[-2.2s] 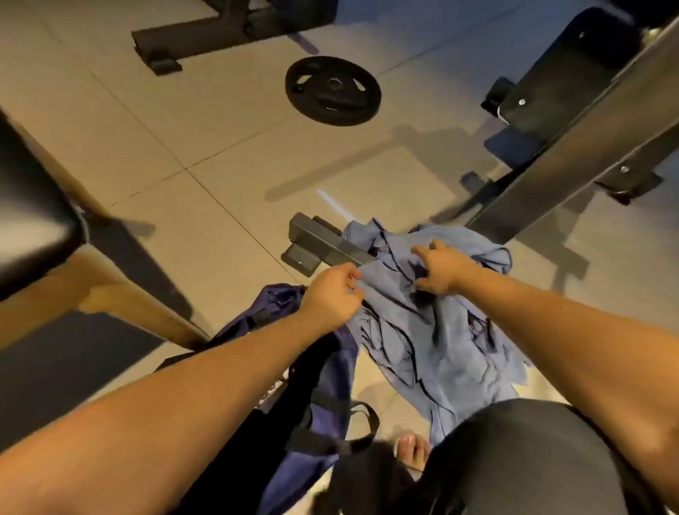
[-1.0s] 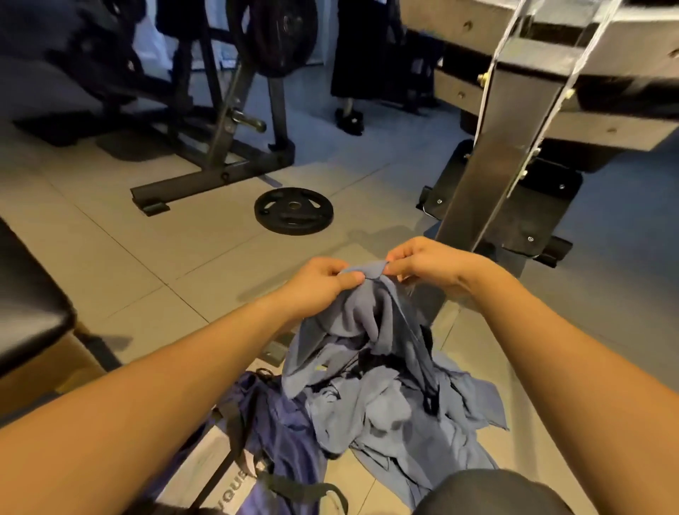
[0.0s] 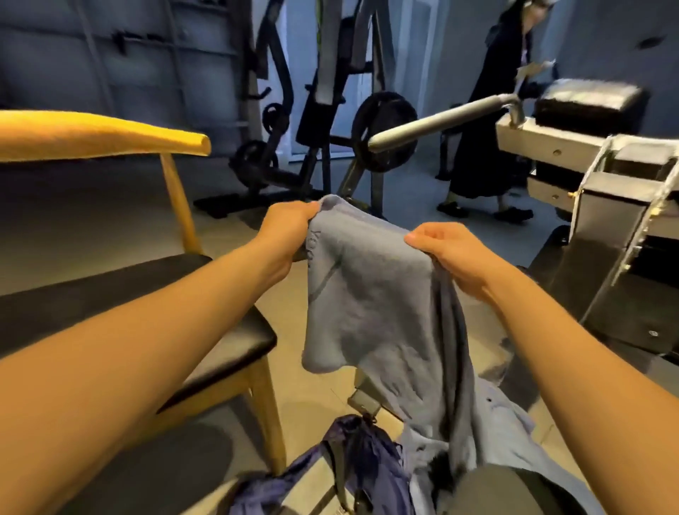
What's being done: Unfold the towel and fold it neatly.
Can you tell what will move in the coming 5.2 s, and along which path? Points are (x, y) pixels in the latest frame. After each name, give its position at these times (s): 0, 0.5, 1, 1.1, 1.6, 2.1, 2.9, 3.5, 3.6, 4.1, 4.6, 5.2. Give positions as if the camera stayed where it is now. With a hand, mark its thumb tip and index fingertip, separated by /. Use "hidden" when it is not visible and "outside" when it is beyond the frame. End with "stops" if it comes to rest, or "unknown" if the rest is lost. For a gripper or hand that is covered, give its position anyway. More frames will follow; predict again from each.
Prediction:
blue-gray fitness towel: (387, 313) (181, 314) (148, 162) (112, 154) (79, 340) (121, 351) (128, 358) (165, 372) (168, 370) (110, 349) (134, 363) (139, 377)
left hand: (321, 207)/(319, 221) (26, 176)/(36, 181) outside outside outside outside (70, 340)/(47, 304) (96, 372)/(99, 369) (84, 354)/(89, 357) outside (69, 272)/(72, 272) (97, 287)/(109, 306)
right hand: (403, 236)/(420, 254) (255, 264)/(260, 279) (118, 41)/(136, 71) (90, 84)/(103, 112) (91, 397)/(115, 400) (205, 300)/(233, 297) (188, 321)/(196, 321) (239, 308)/(249, 293) (230, 319)/(249, 302) (230, 183)/(236, 202) (196, 254)/(198, 258) (177, 373)/(190, 379)

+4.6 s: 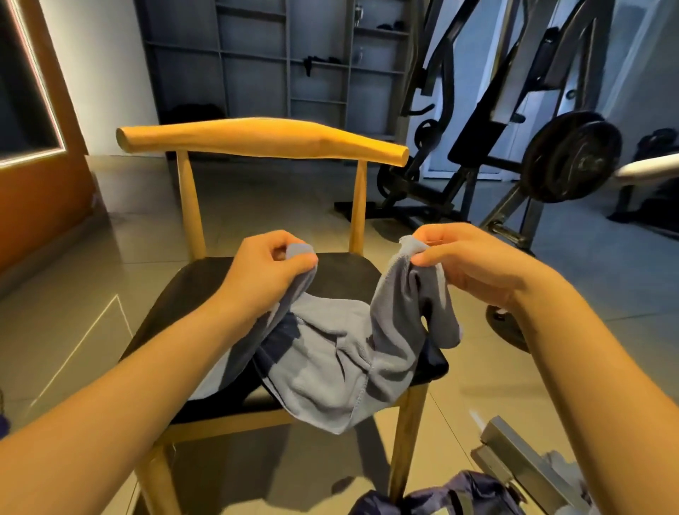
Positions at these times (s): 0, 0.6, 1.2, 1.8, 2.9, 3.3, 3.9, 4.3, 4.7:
blue-gray fitness towel: (339, 350) (337, 364) (340, 383) (336, 365) (328, 366) (324, 365) (357, 353) (364, 359) (363, 350)
left hand: (310, 255)/(310, 255) (321, 272)/(323, 291) (361, 320)/(355, 332) (323, 312)/(322, 316) (364, 279)/(374, 281) (360, 282)/(371, 284) (289, 310)/(299, 315) (310, 335)/(321, 349) (285, 305)/(293, 301)
right hand: (413, 263)/(412, 267) (380, 375)/(386, 384) (356, 340)/(373, 343) (426, 316)/(435, 333) (372, 277)/(373, 277) (366, 279)/(378, 282) (432, 279)/(427, 281) (438, 291)/(433, 292) (443, 284)/(439, 283)

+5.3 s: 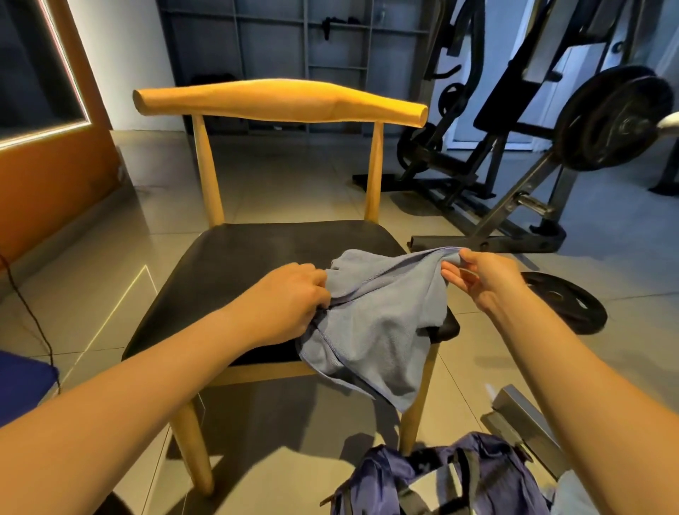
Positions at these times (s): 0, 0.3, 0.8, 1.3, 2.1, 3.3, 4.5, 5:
blue-gray fitness towel: (377, 319) (382, 320) (376, 319) (351, 276) (287, 219) (310, 307) (307, 281) (303, 277)
left hand: (312, 306)/(318, 309) (345, 328)/(324, 317) (330, 309)/(313, 305) (258, 214)/(248, 218) (92, 44)/(96, 44) (234, 225)/(243, 225) (240, 252)/(225, 252) (231, 265)/(215, 273)
right hand: (459, 253)/(455, 254) (460, 252)/(456, 253) (466, 252)/(462, 251) (472, 190)/(470, 200) (455, 19)/(448, 30) (378, 222)/(374, 223) (376, 273)/(390, 269) (385, 290)/(396, 297)

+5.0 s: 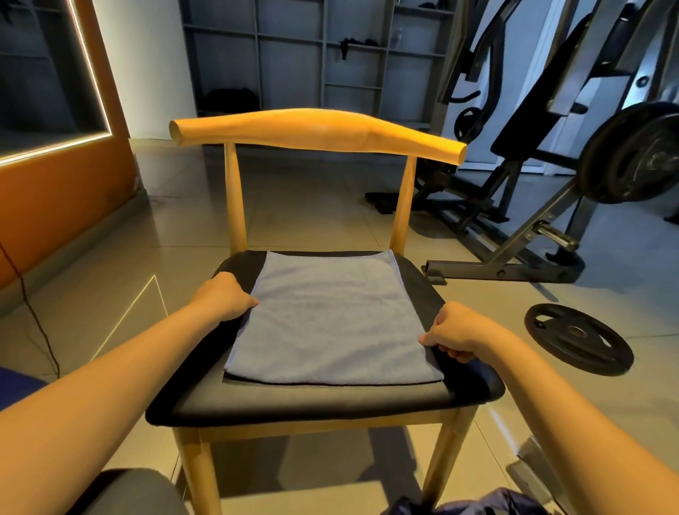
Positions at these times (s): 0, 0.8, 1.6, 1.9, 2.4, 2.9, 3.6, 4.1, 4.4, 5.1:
blue-gray fitness towel: (332, 319) (334, 337) (335, 342) (337, 313) (343, 319) (344, 330) (344, 335) (341, 333) (342, 334) (333, 230)
left hand: (256, 301)/(240, 309) (258, 323)/(230, 337) (271, 262)/(260, 264) (274, 232)/(272, 226) (258, 273)/(264, 274) (253, 345)/(255, 344) (253, 341)/(252, 354) (276, 291)/(270, 294) (274, 307)/(263, 307) (236, 229)/(250, 220)
right hand: (420, 338)/(433, 346) (420, 337)/(442, 345) (388, 262)/(396, 265) (396, 233)/(394, 237) (433, 274)/(428, 272) (443, 332)/(436, 330) (444, 332)/(441, 344) (415, 289)/(407, 292) (386, 299)/(389, 295) (420, 243)/(408, 237)

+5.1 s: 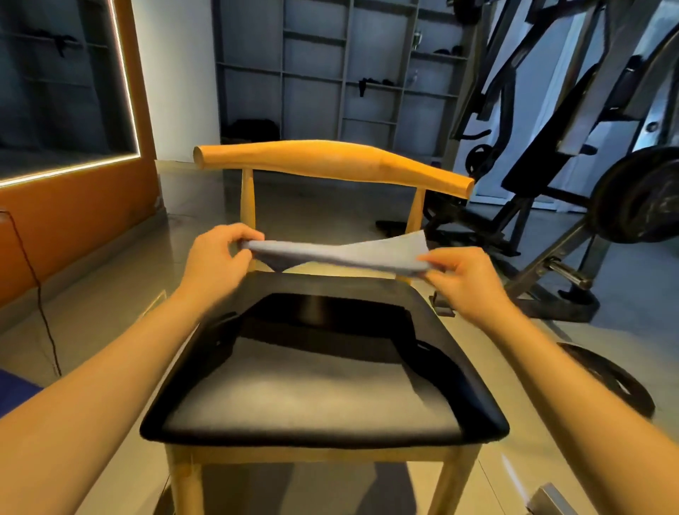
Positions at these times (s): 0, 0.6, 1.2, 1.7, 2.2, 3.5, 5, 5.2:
blue-gray fitness towel: (339, 255) (325, 343) (312, 348) (314, 359) (311, 373) (309, 378) (304, 374) (307, 371)
left hand: (246, 249)/(260, 241) (260, 338)/(270, 330) (328, 408)/(314, 408) (323, 416)/(310, 424) (289, 416)/(284, 435) (272, 425)/(257, 427) (284, 430)/(279, 412) (275, 401)/(269, 404)
right hand: (425, 272)/(413, 265) (367, 385)/(362, 383) (379, 389)/(376, 376) (372, 394)/(371, 388) (379, 394)/(387, 399) (361, 397)/(382, 393) (355, 401)/(357, 392) (356, 385)/(363, 390)

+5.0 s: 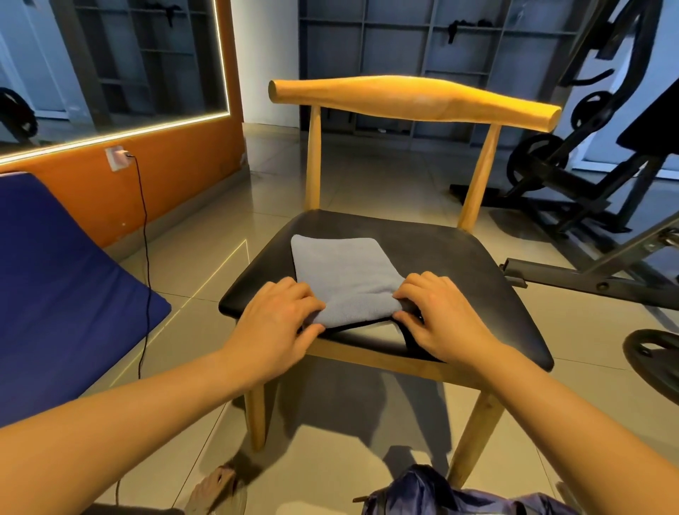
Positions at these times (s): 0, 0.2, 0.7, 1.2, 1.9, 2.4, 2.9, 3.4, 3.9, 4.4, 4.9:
blue-gray fitness towel: (348, 282) (350, 281) (348, 275) (356, 277) (357, 275) (358, 270) (356, 265) (359, 263) (358, 268) (363, 271) (372, 273)
left hand: (326, 323)/(323, 310) (321, 300)/(316, 303) (319, 275)/(318, 278) (324, 273)/(322, 275) (334, 262)/(332, 256) (343, 265)/(342, 251) (340, 248)/(338, 252) (347, 243)/(331, 257) (347, 247)/(337, 260) (349, 242)/(340, 256) (349, 255)/(347, 252)
right hand: (392, 312)/(395, 306) (394, 299)/(402, 307) (385, 286)/(391, 292) (394, 280)/(414, 295) (388, 266)/(408, 287) (377, 274)/(387, 284) (383, 259)/(382, 263) (387, 250)/(386, 254) (389, 260)/(383, 267) (395, 262)/(393, 259) (402, 271)/(403, 267)

